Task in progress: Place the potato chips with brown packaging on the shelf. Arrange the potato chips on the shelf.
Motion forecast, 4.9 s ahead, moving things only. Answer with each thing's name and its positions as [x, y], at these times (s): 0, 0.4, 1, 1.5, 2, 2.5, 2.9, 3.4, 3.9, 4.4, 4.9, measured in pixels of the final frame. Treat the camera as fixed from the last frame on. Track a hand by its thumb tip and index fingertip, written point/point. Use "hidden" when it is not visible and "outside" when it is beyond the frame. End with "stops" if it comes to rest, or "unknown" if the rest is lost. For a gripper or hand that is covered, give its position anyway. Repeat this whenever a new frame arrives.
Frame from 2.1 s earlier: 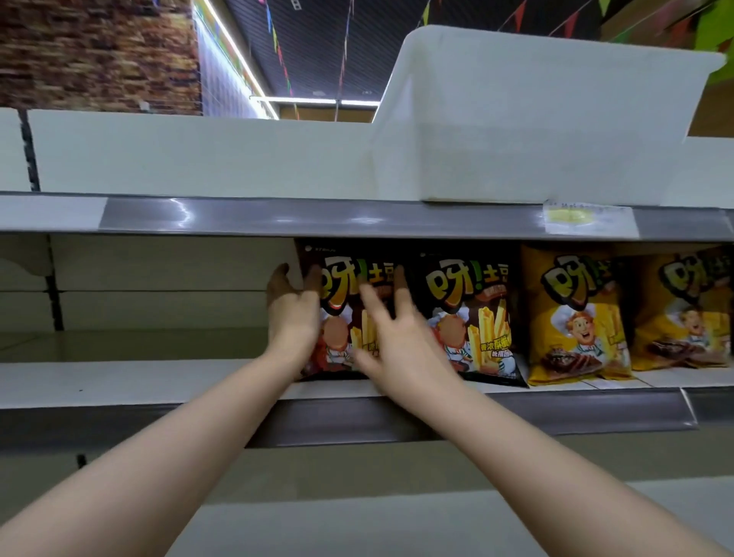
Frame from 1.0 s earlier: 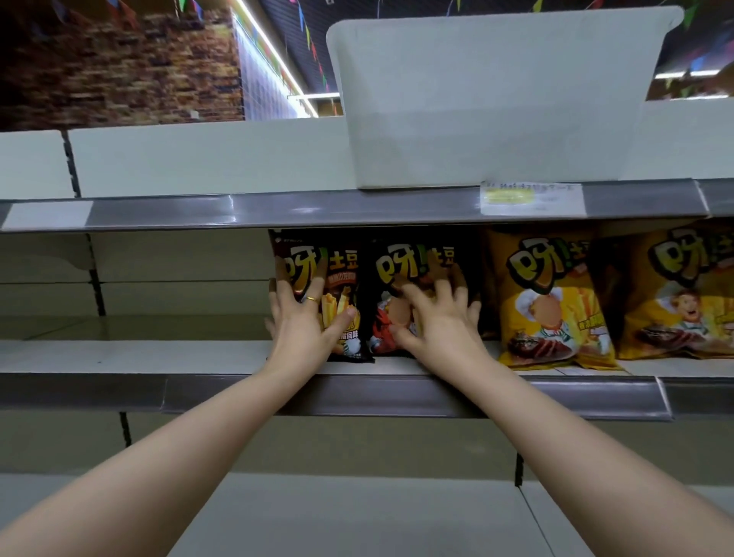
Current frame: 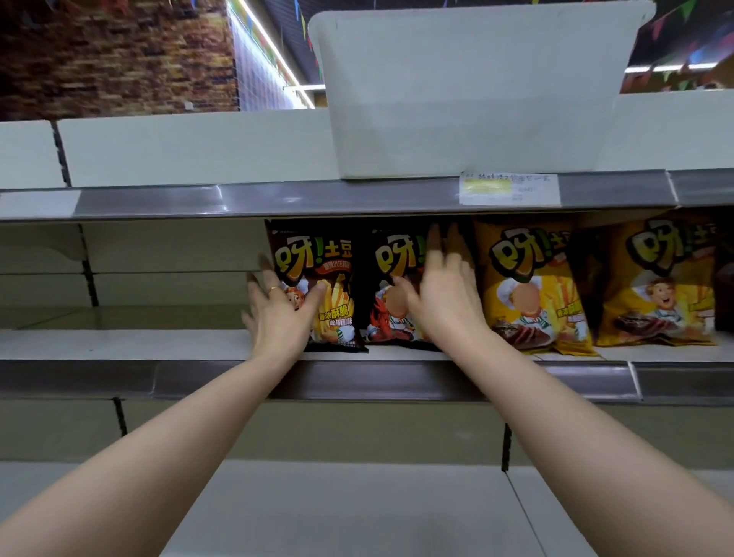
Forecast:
dark brown chip bag: [317, 285] [316, 281] [295, 290] stops
yellow chip bag: [532, 287] [532, 287] [532, 287] [521, 279] [519, 280] [507, 284] [514, 283] [501, 285] stops
yellow chip bag: [658, 280] [658, 280] [658, 280] [658, 280] [658, 280] [658, 280] [658, 280] [632, 277] [623, 279] [612, 284] [662, 278]
left hand: [319, 280]/[261, 261] [328, 302]/[298, 271] [389, 306]/[371, 247] [526, 297]/[492, 265] [517, 296]/[488, 263] [519, 308]/[494, 274] [548, 314]/[524, 256] [630, 278]/[595, 294] [619, 280]/[578, 292] [608, 284]/[578, 295] outside/[696, 259]
right hand: [395, 274]/[434, 229] [388, 316]/[388, 270] [471, 283]/[492, 250] [520, 300]/[553, 273] [527, 308]/[547, 274] [517, 266]/[512, 245] [660, 265]/[661, 246] [655, 275]/[640, 290] [680, 234]/[642, 258] [693, 213]/[636, 249] outside

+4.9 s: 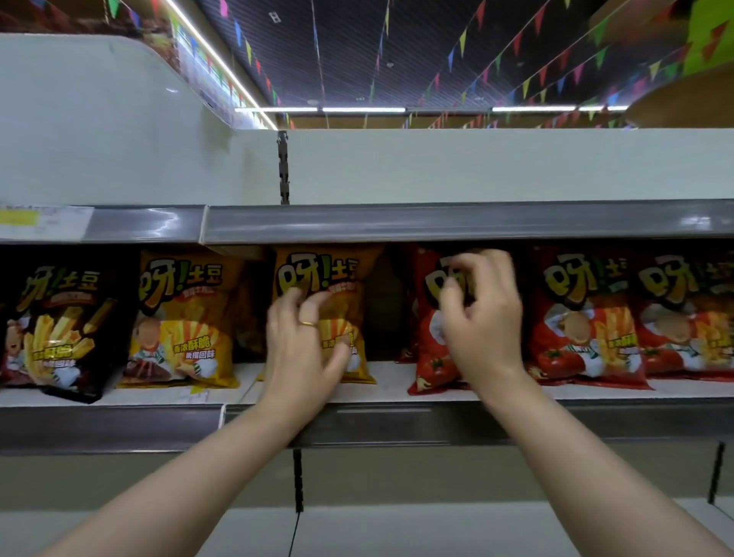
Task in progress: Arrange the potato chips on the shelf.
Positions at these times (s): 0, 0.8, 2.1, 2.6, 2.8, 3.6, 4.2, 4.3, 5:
red tomato chip bag: [459, 319] [455, 316] [446, 314] [440, 311] [440, 311] [440, 311] [437, 313] [433, 314] [422, 315]
red tomato chip bag: [587, 316] [587, 316] [587, 316] [568, 315] [561, 316] [544, 308] [557, 309] stops
left hand: [353, 334]/[330, 295] [449, 319]/[419, 328] [435, 318]/[390, 293] [590, 318]/[508, 298] [574, 320]/[518, 315] [541, 314]/[505, 308] [482, 308]/[446, 300] [480, 306]/[455, 277] [582, 324]/[557, 282]
right hand: [454, 272]/[457, 259] [442, 284]/[451, 299] [502, 292]/[504, 273] [599, 295]/[601, 305] [583, 296]/[587, 315] [559, 305]/[569, 327] [526, 310]/[525, 311] [522, 313]/[525, 315] [604, 295]/[607, 282]

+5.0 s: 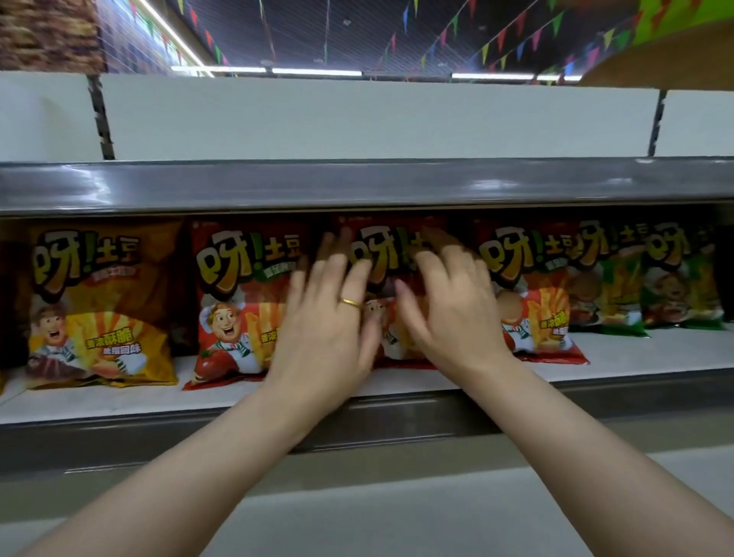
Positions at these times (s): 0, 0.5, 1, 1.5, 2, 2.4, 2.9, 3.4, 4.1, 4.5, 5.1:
red tomato chip bag: [528, 292] [524, 285] [502, 285] [497, 283] [500, 284] [495, 288] stops
dark green chip bag: [603, 278] [603, 278] [603, 278] [603, 278] [603, 278] [603, 278] [596, 273] [599, 272] [587, 274] [596, 273] [586, 275]
dark green chip bag: [679, 273] [679, 273] [679, 273] [679, 273] [679, 273] [679, 273] [679, 273] [679, 273] [660, 270] [665, 270] [658, 270]
left hand: [383, 310]/[367, 261] [519, 276]/[473, 274] [491, 292]/[451, 290] [492, 251]/[463, 254] [501, 267]/[487, 273] [615, 285]/[576, 235] [593, 298]/[586, 304] [607, 295]/[567, 256] [598, 295]/[599, 237] [610, 296]/[606, 238] [599, 300]/[594, 242]
right hand: [412, 275]/[427, 259] [542, 279]/[567, 278] [522, 290]/[519, 305] [485, 310]/[487, 289] [503, 310]/[502, 280] [611, 268]/[635, 237] [615, 285]/[610, 226] [631, 274]/[630, 224] [661, 281]/[669, 225] [659, 279]/[677, 220] [634, 289]/[637, 227]

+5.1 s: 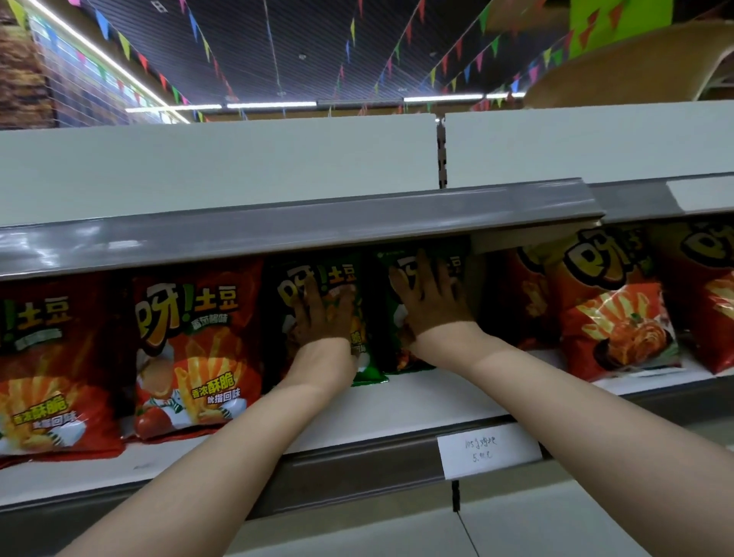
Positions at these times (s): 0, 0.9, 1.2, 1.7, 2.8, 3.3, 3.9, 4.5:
orange kimchi chip bag: [614, 301] [590, 298] [577, 297] [569, 302] [589, 308] [568, 303] [599, 299] [609, 300]
orange kimchi chip bag: [702, 293] [702, 293] [702, 293] [702, 293] [702, 293] [702, 293] [702, 293] [675, 284]
left hand: [350, 347]/[346, 282] [644, 326]/[575, 276] [611, 308]/[529, 290] [540, 244]/[545, 272] [548, 238]/[564, 260] [552, 290]/[527, 291] [577, 263]/[591, 306] outside/[674, 271]
right hand: [397, 330]/[391, 262] [652, 303]/[637, 266] [622, 332]/[611, 278] [615, 295]/[624, 264] [622, 252]/[621, 287] [590, 275]/[583, 273] [620, 258]/[632, 238] outside

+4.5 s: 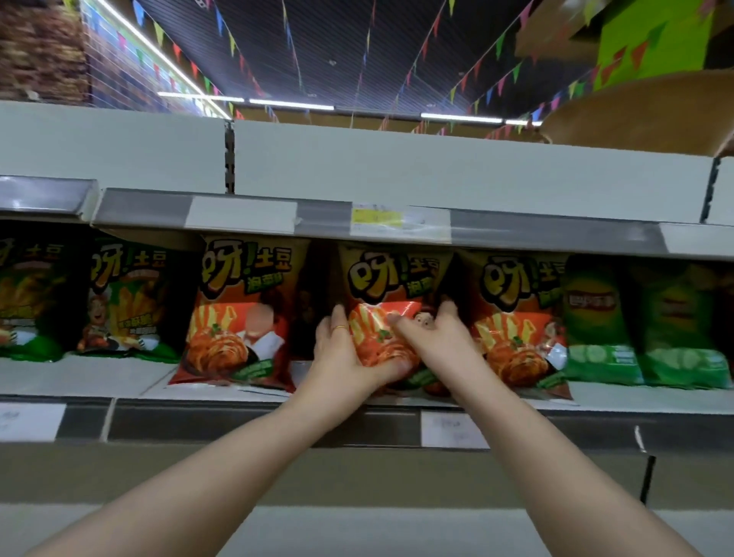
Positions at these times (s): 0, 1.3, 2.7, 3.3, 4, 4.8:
orange kimchi chip bag: [390, 316] [380, 314] [374, 317] [367, 316] stops
orange kimchi chip bag: [518, 324] [518, 324] [518, 324] [518, 324] [516, 317] [499, 321]
left hand: [407, 362]/[339, 298] [385, 368]/[335, 306] [287, 319]/[268, 289] [396, 353]/[388, 289] [508, 372]/[483, 293] [515, 364]/[471, 286]
right hand: [388, 312]/[427, 302] [413, 267]/[388, 283] [343, 369]/[353, 313] [413, 313]/[430, 285] [499, 360]/[511, 295] [521, 292]/[521, 305]

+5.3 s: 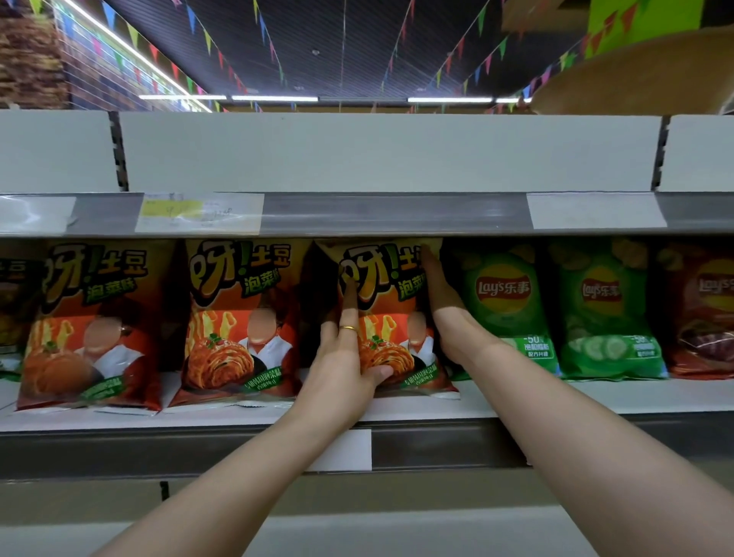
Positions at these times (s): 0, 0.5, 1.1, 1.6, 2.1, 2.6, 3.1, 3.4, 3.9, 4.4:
orange kimchi chip bag: [388, 318] [381, 314] [360, 314] stops
green Lay's bag: [505, 310] [505, 310] [503, 310] [484, 304] [500, 305] stops
green Lay's bag: [604, 308] [604, 308] [604, 308] [604, 308] [604, 308] [587, 305] [594, 306] stops
red Lay's bag: [700, 308] [700, 308] [700, 308] [700, 308] [700, 308] [700, 308] [700, 308] [699, 305] [661, 299] [691, 303]
left hand: [391, 356]/[355, 286] [384, 356]/[354, 304] [464, 386]/[467, 306] [502, 351]/[467, 325] [550, 334]/[515, 288] [615, 358]/[562, 309] [615, 354]/[563, 320] [694, 347]/[670, 277] outside/[676, 321] outside/[705, 289]
right hand: [417, 247]/[403, 273] [373, 316]/[401, 336] [501, 324]/[528, 294] [519, 345]/[495, 289] [601, 314]/[611, 279] [611, 351]/[610, 316] [645, 324]/[648, 288] [714, 317]/outside [733, 330]/[703, 316] outside

